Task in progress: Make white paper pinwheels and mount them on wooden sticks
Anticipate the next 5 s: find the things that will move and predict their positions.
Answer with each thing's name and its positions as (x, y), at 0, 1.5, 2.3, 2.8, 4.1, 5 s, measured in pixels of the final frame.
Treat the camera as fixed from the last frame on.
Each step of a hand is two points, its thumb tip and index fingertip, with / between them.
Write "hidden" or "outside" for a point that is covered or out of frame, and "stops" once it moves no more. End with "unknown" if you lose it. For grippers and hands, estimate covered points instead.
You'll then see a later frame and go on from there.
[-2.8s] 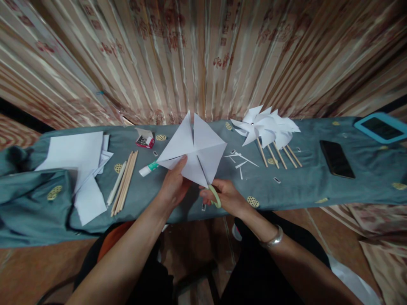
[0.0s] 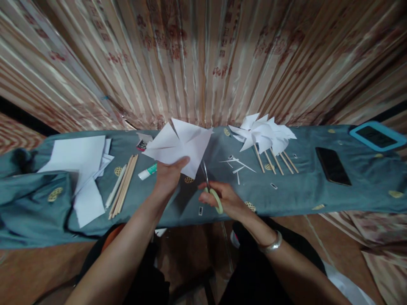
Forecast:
white paper square with diagonal slits: (182, 146) (184, 145) (184, 143) (184, 144) (190, 149) (193, 153)
green-handled scissors: (211, 190) (201, 192) (199, 193) (199, 194) (202, 192) (203, 191)
left hand: (192, 157)/(175, 140) (191, 157)/(184, 150) (190, 156)/(181, 146) (190, 156)/(181, 147) (192, 162)/(186, 160) (194, 166)/(188, 163)
right hand: (200, 194)/(198, 192) (191, 197)/(189, 200) (187, 201)/(190, 200) (188, 201)/(191, 203) (190, 199)/(192, 198) (191, 198)/(195, 193)

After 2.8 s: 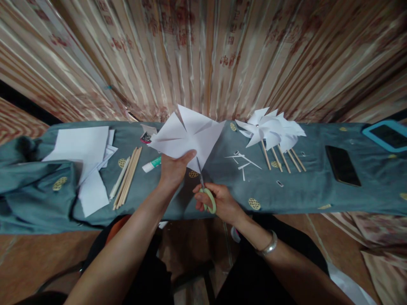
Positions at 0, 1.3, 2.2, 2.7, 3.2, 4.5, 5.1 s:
white paper square with diagonal slits: (190, 136) (196, 142) (199, 146) (201, 149) (202, 151) (194, 167) (199, 177)
green-handled scissors: (204, 188) (207, 187) (209, 186) (210, 185) (210, 186) (248, 167) (242, 164)
left hand: (196, 150)/(187, 140) (198, 156)/(192, 153) (200, 159)/(194, 157) (202, 161)/(197, 157) (203, 162)/(198, 159) (196, 176)/(189, 166) (180, 186)/(172, 164)
right hand: (193, 195)/(195, 198) (195, 193)/(197, 192) (196, 192)/(199, 188) (198, 191)/(199, 181) (199, 190)/(200, 183) (246, 174)/(256, 167) (242, 170)/(240, 168)

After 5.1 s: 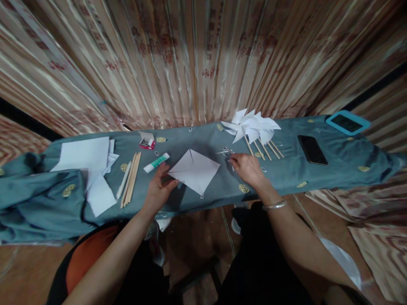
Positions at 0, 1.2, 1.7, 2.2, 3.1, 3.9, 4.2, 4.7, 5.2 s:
green-handled scissors: (231, 158) (239, 160) stops
green and white glue stick: (158, 162) (159, 161) (191, 158) (202, 155) (204, 154) (200, 155) (199, 158) stops
white glue stick cap: (148, 169) (149, 168) (178, 165) (168, 166) (155, 168) stops
left hand: (179, 179)/(169, 162) (158, 166)/(158, 161) (180, 170)/(179, 164) (163, 163)/(168, 159) (194, 184)/(198, 173) (196, 190)/(199, 176) stops
right hand: (230, 161)/(229, 161) (197, 175)/(191, 163) (191, 154)/(192, 157) (203, 150)/(200, 151) (206, 146)/(206, 155) (197, 157)/(200, 157) (196, 159)/(199, 159) (193, 161)/(197, 160) (192, 163)/(194, 159)

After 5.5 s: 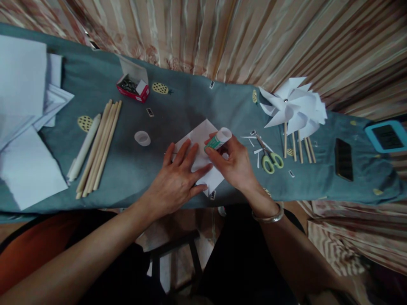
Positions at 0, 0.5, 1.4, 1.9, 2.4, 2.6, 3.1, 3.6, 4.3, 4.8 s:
green and white glue stick: (218, 141) (212, 145) (218, 150) (221, 148) (222, 144) (220, 142) (215, 143) (214, 149) (223, 146) (250, 139)
left hand: (204, 185)/(211, 167) (205, 186)/(211, 167) (205, 186)/(211, 166) (205, 186)/(211, 167) (204, 185)/(212, 167) (205, 185)/(212, 167) (205, 185)/(211, 166) (204, 186)/(211, 167) (203, 185)/(211, 167) (188, 171)/(194, 145)
right hand: (206, 149)/(209, 140) (204, 154)/(204, 146) (209, 158)/(208, 151) (212, 157)/(211, 150) (212, 153)/(212, 145) (210, 152)/(211, 143) (204, 152)/(206, 145) (207, 158)/(206, 151) (216, 152)/(216, 143) (257, 128)/(246, 132)

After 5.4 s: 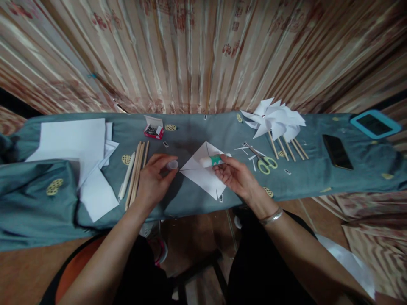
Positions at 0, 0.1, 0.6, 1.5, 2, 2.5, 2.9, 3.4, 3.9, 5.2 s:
green and white glue stick: (216, 160) (213, 161) (203, 167) (203, 171) (198, 173) (168, 157) stops
white glue stick cap: (172, 164) (177, 166) (181, 170) (185, 172) (184, 175) (156, 163) stops
left hand: (178, 166)/(177, 158) (183, 169)/(180, 158) (188, 174)/(184, 165) (188, 176)/(188, 168) (191, 179)/(191, 170) (164, 162)/(160, 156) (203, 192)/(208, 179) (205, 189)/(212, 181) (206, 182)/(210, 180) (206, 179)/(211, 175)
right hand: (220, 156)/(219, 157) (218, 159)/(217, 158) (208, 169)/(208, 164) (206, 171)/(207, 166) (200, 173)/(201, 169) (230, 175)/(223, 173) (229, 179)/(223, 176) (231, 177)/(223, 175) (216, 178)/(215, 180) (221, 174)/(212, 171)

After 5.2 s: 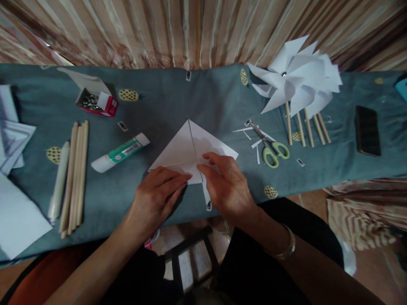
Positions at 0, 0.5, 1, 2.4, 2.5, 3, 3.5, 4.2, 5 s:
white paper square with diagonal slits: (194, 160) (194, 160) (194, 159) (201, 169) (200, 168) (198, 168) (204, 171) stops
left hand: (184, 185)/(193, 178) (185, 184)/(192, 176) (185, 184)/(192, 176) (171, 182)/(183, 173) (177, 189)/(190, 178) (197, 209)/(206, 201) (198, 213)/(206, 206) (199, 216)/(212, 204) (199, 216)/(209, 203)
right hand: (208, 175)/(195, 170) (208, 177)/(193, 168) (203, 176)/(194, 166) (228, 181)/(226, 160) (230, 184)/(229, 160) (238, 182)/(226, 178) (221, 191)/(219, 194) (214, 184)/(212, 186) (214, 187)/(203, 180)

